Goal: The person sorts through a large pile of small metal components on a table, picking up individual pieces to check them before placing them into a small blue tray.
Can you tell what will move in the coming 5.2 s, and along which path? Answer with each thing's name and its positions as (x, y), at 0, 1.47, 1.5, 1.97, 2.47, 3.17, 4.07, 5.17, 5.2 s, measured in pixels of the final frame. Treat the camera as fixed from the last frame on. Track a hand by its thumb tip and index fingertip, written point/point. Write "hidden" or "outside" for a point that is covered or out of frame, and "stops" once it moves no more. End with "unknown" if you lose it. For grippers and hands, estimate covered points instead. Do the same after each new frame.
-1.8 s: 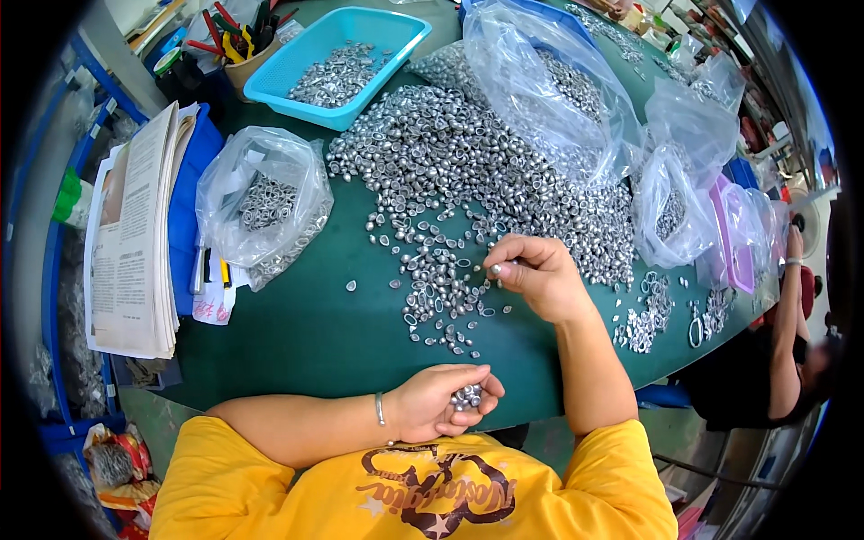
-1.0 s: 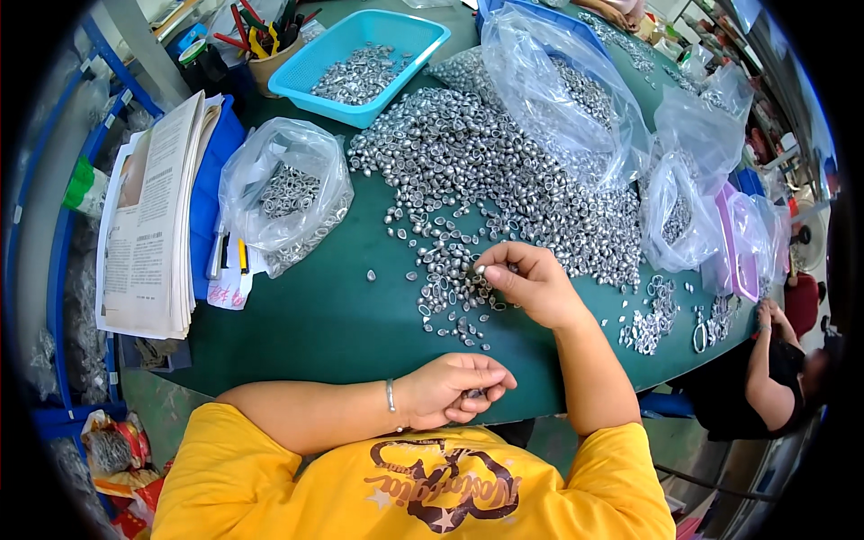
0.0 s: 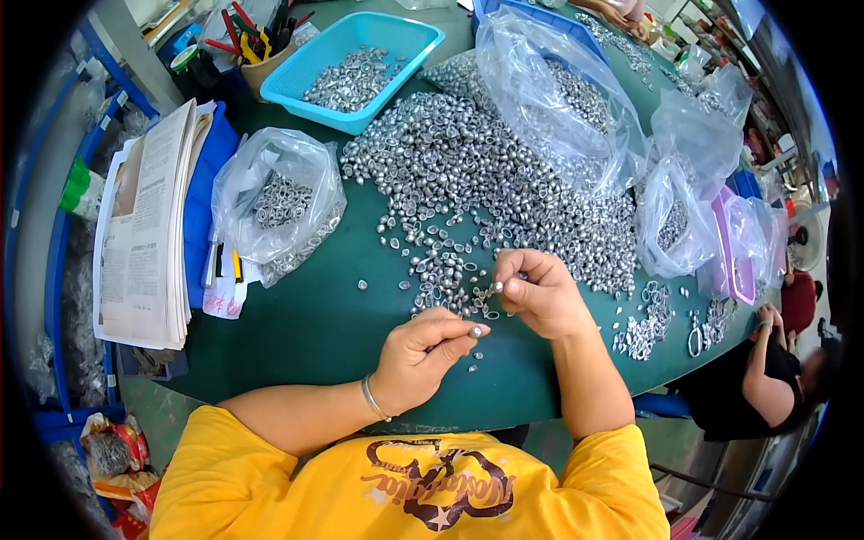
left hand: (469, 343)/(479, 331) (479, 374)/(494, 367) stops
right hand: (506, 284)/(501, 282) (480, 273)/(479, 267) (475, 273)/(475, 267) (467, 278)/(475, 271) (470, 293)/(466, 281) (414, 283)/(414, 279) (388, 286)/(377, 275) (434, 300)/(433, 290) (431, 303)/(431, 293)

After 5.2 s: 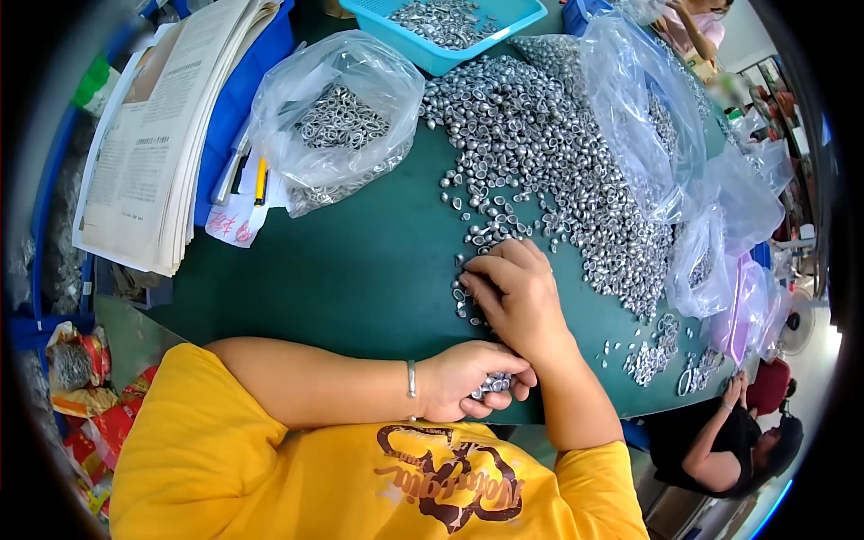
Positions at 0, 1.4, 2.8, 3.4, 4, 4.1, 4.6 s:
left hand: (525, 359)/(530, 379) (514, 329)/(522, 360) (516, 351)/(521, 376) stops
right hand: (479, 278)/(483, 268) (502, 379)/(499, 371) (549, 272)/(533, 261) (506, 258)/(501, 251) (523, 257)/(526, 249) (509, 262)/(518, 251) (568, 245)/(552, 241)

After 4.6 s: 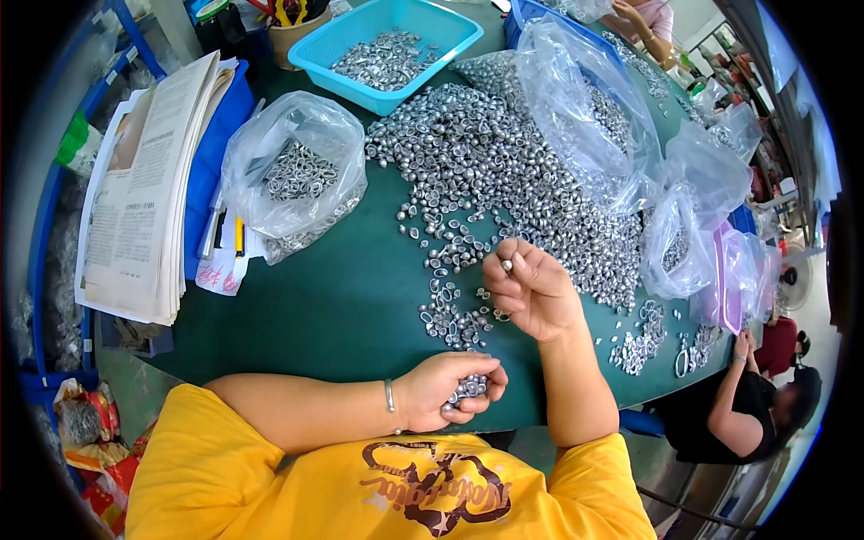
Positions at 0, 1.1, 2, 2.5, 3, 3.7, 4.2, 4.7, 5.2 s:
right hand: (521, 254)/(506, 253) (502, 261)/(493, 263) (482, 238)/(481, 246) (453, 248)/(448, 239) (498, 232)/(482, 236) (457, 245)/(453, 237) (443, 223)/(442, 223) (431, 263)/(434, 249) (428, 212)/(425, 206)

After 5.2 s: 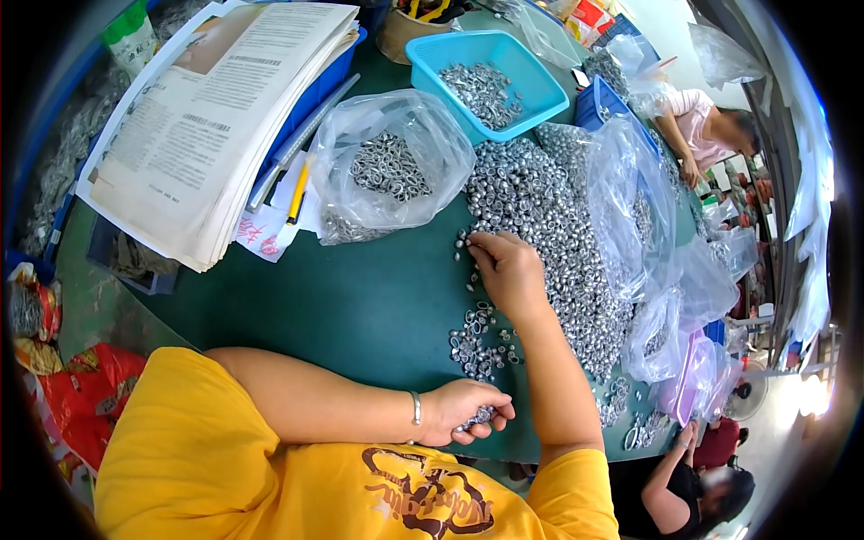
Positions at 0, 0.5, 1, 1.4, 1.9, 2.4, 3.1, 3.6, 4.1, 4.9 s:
handful of small silver metal caps: (478, 417) (479, 418) (479, 418) (479, 417) (475, 403) (474, 390) (471, 397) (469, 390) stops
right hand: (478, 247)/(477, 242) (509, 245)/(504, 241) (485, 259)/(481, 251) (472, 231)/(474, 223) (542, 281)/(532, 277) (518, 322)/(518, 316) (530, 294)/(518, 292) (543, 299)/(544, 283) (512, 310)/(516, 303) (523, 324)/(530, 316)

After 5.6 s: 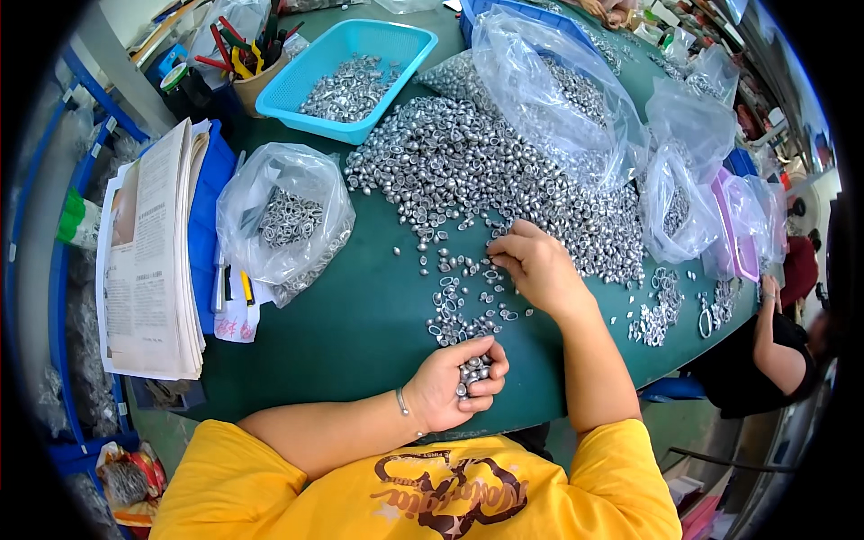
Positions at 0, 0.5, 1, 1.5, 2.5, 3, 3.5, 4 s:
handful of small silver metal caps: (473, 374) (473, 373) (474, 374) (479, 374) (486, 374) stops
right hand: (502, 256)/(498, 248) (522, 250)/(513, 239) (476, 267)/(476, 259) (487, 265)/(487, 262) (453, 297)/(442, 291) (461, 264)/(463, 254) (494, 241)/(489, 239) (463, 262)/(458, 251)

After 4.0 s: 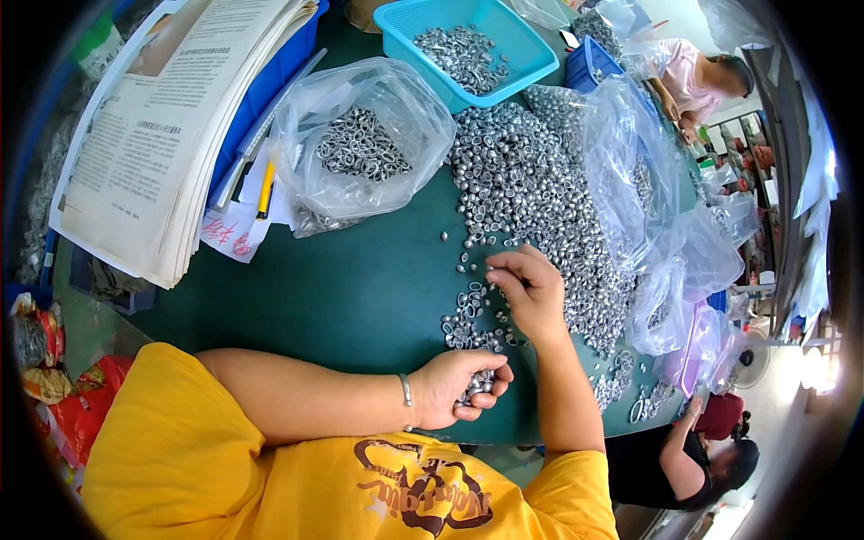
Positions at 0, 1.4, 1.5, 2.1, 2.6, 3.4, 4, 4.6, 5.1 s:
handful of small silver metal caps: (478, 386) (478, 386) (478, 386) (478, 386) (479, 386) (480, 384) (476, 384) (462, 385) (458, 431)
right hand: (492, 273)/(493, 262) (501, 224)/(506, 224) (504, 222)/(507, 224) (512, 225)/(510, 231) (485, 219)/(489, 219) (482, 251)/(480, 242) (529, 276)/(516, 268) (495, 368)/(496, 347) (456, 341)/(459, 295)

